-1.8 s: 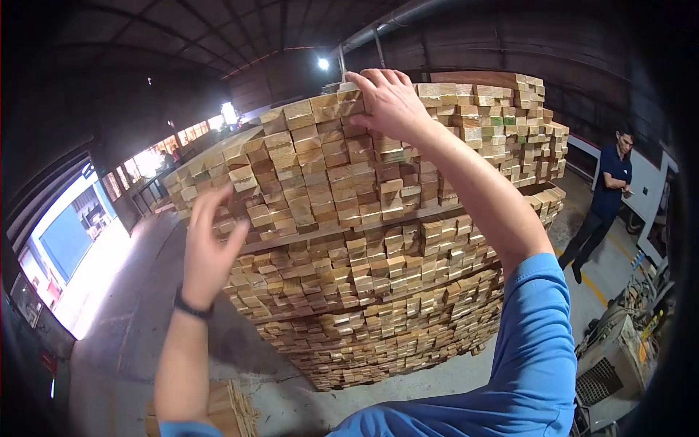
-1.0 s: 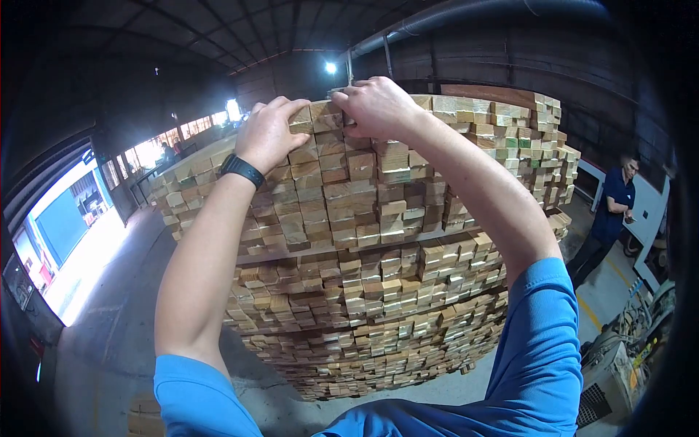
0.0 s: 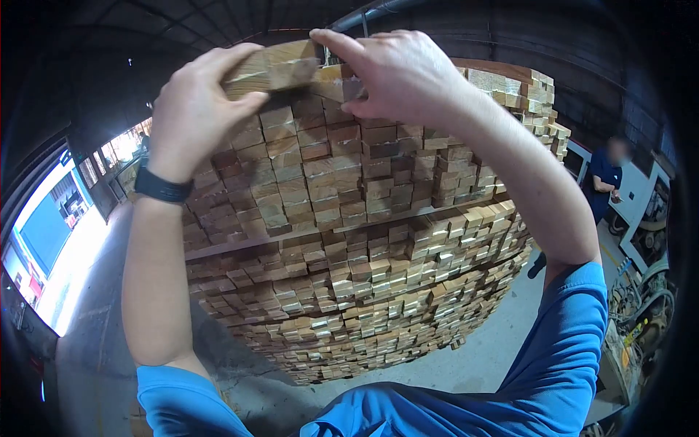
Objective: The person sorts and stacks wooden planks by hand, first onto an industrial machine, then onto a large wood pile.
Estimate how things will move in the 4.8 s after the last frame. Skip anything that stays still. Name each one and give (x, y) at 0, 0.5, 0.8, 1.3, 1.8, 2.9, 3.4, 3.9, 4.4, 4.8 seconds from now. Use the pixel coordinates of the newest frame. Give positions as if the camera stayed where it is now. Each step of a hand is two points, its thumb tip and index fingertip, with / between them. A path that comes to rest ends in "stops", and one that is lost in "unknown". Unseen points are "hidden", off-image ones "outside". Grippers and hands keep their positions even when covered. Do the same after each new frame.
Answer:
brown wooden plank: hidden hidden hidden hidden (487, 95) (538, 236) hidden hidden hidden hidden
wooden plank with white-streaked edge: hidden hidden hidden hidden (452, 95) (464, 191) hidden hidden hidden hidden
tan wooden plank: hidden hidden hidden hidden (394, 87) (416, 198) hidden hidden hidden hidden
pale wooden plank: (292, 64) (225, 101) (248, 100) (229, 104) (337, 91) (368, 221) hidden hidden hidden hidden
golden wooden plank: (246, 76) (165, 124) (196, 119) (192, 124) (277, 100) (288, 256) hidden hidden hidden hidden
left hand: (250, 97)/(252, 50) (181, 141)/(182, 94) (199, 141)/(201, 97) (205, 123)/(192, 86) (252, 73)/(294, 124) (315, 400)/(303, 309) unknown
right hand: (351, 88)/(329, 40) (347, 83)/(325, 45) (335, 84)/(326, 43) (295, 82)/(314, 31) (482, 64)/(458, 83) (511, 287)/(471, 255) outside unknown

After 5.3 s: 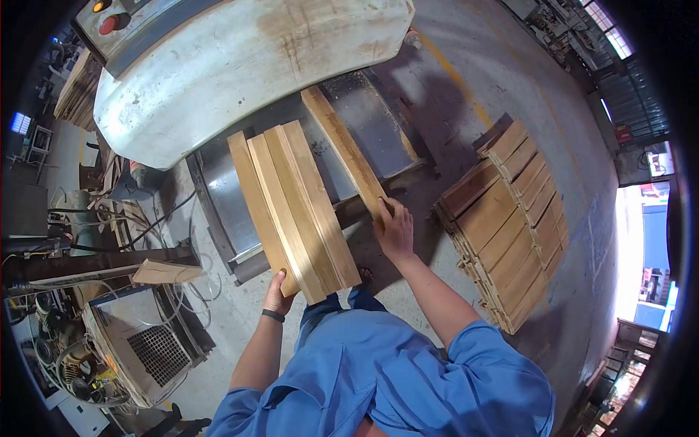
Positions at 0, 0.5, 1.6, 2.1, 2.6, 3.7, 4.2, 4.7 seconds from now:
brown wooden plank: (346, 151) (312, 114) (295, 102) (295, 102) (295, 102) hidden hidden hidden
wooden plank with white-streaked edge: (322, 203) (312, 197) (293, 171) (275, 168) (239, 151) stops
tan wooden plank: (306, 208) (308, 207) (306, 215) (305, 211) (303, 214) (298, 183) (291, 186) (298, 181)
golden wooden plank: (260, 214) (261, 213) (259, 221) (260, 221) (258, 220) (253, 228) (250, 229) (246, 227)
left hand: (281, 271)/(290, 263) (283, 273)/(290, 266) (284, 279)/(289, 271) (288, 280)/(290, 272) (290, 278)/(288, 268) (281, 284)/(277, 276) (267, 282)/(270, 276) (257, 281)/(267, 279)
right hand: (378, 222)/(381, 197) (328, 153)/(333, 130) (357, 226)/(369, 204) (337, 234)/(344, 204) (322, 259)/(328, 252) (337, 251)/(339, 219) (327, 253)/(325, 224) (330, 241)/(333, 219)

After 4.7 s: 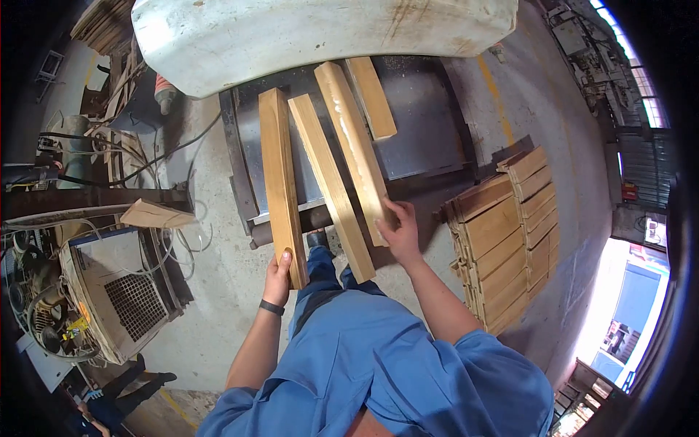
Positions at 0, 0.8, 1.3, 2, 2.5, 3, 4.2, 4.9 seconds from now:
tan wooden plank: (357, 151) (367, 158) (356, 124) (367, 127) (367, 127) (358, 101) (339, 90) (340, 78)
pale wooden plank: (332, 187) (332, 187) (332, 187) (344, 174) (340, 165) (330, 125) (319, 93) (321, 78)
golden wooden plank: (282, 186) (283, 189) (267, 187) (280, 176) (289, 175) (297, 135) (299, 88) (306, 76)
left hand: (285, 250)/(292, 249) (282, 251)/(298, 251) (274, 245)/(291, 236) (289, 236)/(285, 229) (320, 259)/(288, 228) (317, 207)/(298, 162) (318, 131)/(295, 109) (319, 123)/(311, 91)
right hand: (378, 223)/(385, 201) (398, 218)/(390, 212) (373, 181)/(381, 166) (383, 236)/(373, 227) (371, 262)/(368, 226) (350, 188)/(342, 155) (346, 118)/(364, 108) (386, 142)/(406, 121)

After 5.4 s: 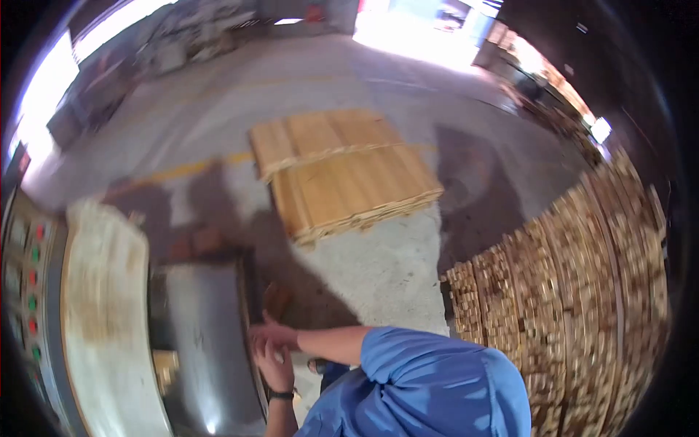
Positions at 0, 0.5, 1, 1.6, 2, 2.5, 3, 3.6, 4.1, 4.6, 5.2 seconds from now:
wooden plank with a knot: hidden (648, 195) (648, 195) (648, 195) (652, 204) (653, 207) (655, 213) (636, 216) (522, 176) (269, 323) (254, 371)
tan wooden plank: hidden (652, 209) (652, 209) (652, 209) (656, 220) (658, 227) (653, 230) (631, 232) (519, 180) (281, 297) (252, 349)
light wooden plank: hidden (664, 236) (664, 236) (660, 220) (663, 233) (666, 244) (664, 245) (647, 250) (557, 188) (299, 279) (252, 331)
left hand: (283, 350)/(270, 335) (377, 318)/(372, 306) (550, 269)/(557, 255) (646, 199)/(660, 192) (654, 207)/(664, 204) (664, 191)/(662, 218) (657, 218)/(655, 226) (631, 238)/(630, 226) (543, 241)/(519, 210) (323, 346)/(303, 332) (293, 375)/(282, 367)
right hand: (259, 346)/(255, 343) (438, 309)/(434, 299) (641, 255)/(654, 246) (656, 220)/(664, 214) (660, 230)/(667, 221) (665, 230)/(671, 231) (655, 250)/(663, 265) (624, 275)/(623, 267) (551, 263)/(538, 241) (363, 311)/(339, 305) (306, 337)/(291, 330)

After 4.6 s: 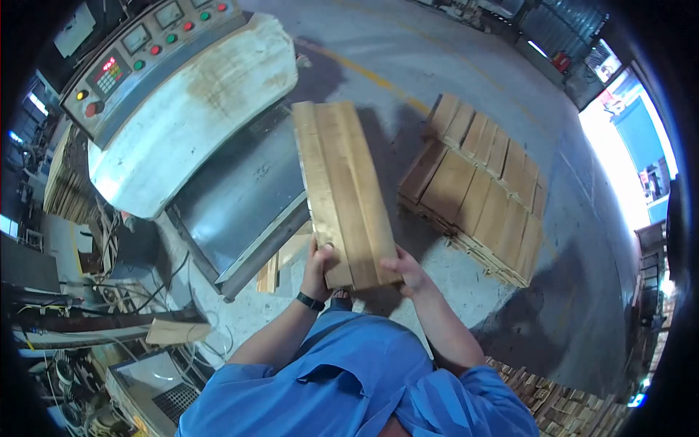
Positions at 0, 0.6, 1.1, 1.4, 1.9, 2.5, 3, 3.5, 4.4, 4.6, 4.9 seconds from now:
wooden plank with a knot: (318, 194) (268, 220) (254, 225) (235, 225) (207, 229) (214, 224) (215, 205) (221, 214) stops
tan wooden plank: (345, 194) (285, 209) (286, 172) (271, 183) (269, 188) (274, 192) (272, 195) (243, 181) (306, 201) (313, 202) (305, 180)
light wooden plank: (370, 191) (300, 196) (289, 164) (277, 170) (273, 173) (282, 178) (283, 182) (265, 173) (248, 190) stops
left hand: (330, 249)/(331, 229) (288, 253)/(288, 243) (267, 262)/(275, 259) (241, 265)/(259, 254) (217, 270)/(227, 248) (211, 269)/(231, 259) (248, 249)/(226, 242) (291, 223)/(277, 222) (268, 237)/(270, 232) (269, 236)/(272, 230) (282, 234)/(280, 230)
right hand: (383, 263)/(374, 244) (327, 239)/(324, 227) (336, 215)/(334, 187) (314, 224)/(306, 200) (321, 218)/(323, 181) (315, 217)/(327, 190) (323, 208)/(318, 213) (292, 219)/(294, 197) (354, 205)/(346, 210) (367, 222)/(366, 218) (346, 228)/(347, 204)

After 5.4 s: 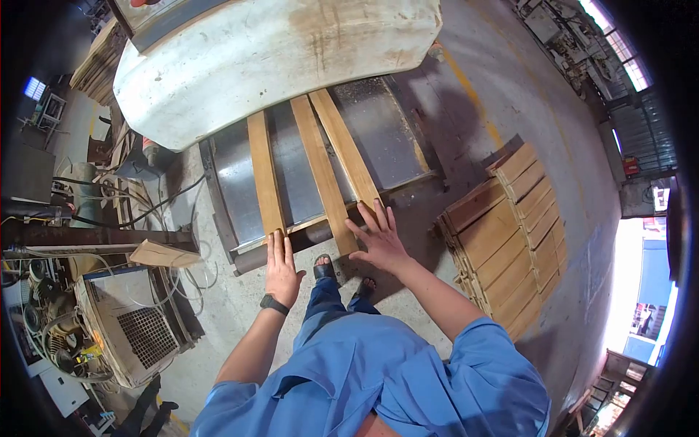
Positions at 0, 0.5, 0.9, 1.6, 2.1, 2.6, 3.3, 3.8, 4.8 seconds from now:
wooden plank with a knot: (265, 177) (273, 142) (277, 128) (273, 120) (273, 120) (273, 120) hidden hidden hidden
tan wooden plank: (347, 151) (325, 120) (323, 114) (319, 104) (319, 104) (319, 104) hidden hidden hidden
light wooden plank: (323, 175) (302, 139) (298, 130) (297, 123) (291, 111) (299, 128) hidden hidden hidden
left hand: (303, 270)/(287, 236) (296, 198)/(287, 164) (300, 172)/(290, 140) (283, 170)/(270, 143) (291, 225)/(288, 206) (363, 280)/(372, 267) (409, 436)/(421, 433) outside unknown
right hand: (354, 259)/(348, 221) (316, 188)/(312, 154) unknown

